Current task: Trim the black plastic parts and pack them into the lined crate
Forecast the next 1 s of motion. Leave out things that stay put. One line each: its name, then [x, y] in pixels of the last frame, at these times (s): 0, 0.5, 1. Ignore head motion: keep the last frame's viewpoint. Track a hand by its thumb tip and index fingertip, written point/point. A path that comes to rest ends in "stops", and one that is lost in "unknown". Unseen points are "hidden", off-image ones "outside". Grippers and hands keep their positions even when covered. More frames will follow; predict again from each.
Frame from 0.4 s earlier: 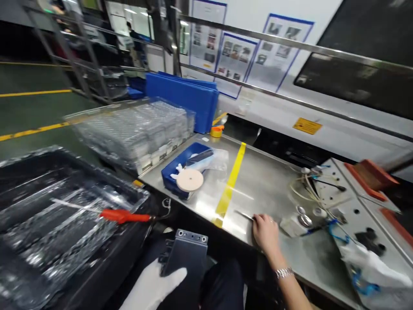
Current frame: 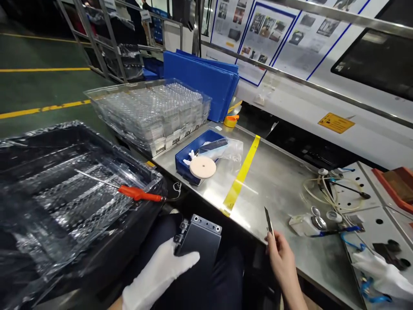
black plastic housing: [196, 256] [180, 257] hidden
small trimming knife: [270, 228] [232, 259] [226, 267]
left hand: [198, 248]/[202, 241] [176, 262]/[173, 232] unknown
right hand: [268, 233]/[265, 234] [239, 273]/[235, 264] [238, 277]/[235, 268]

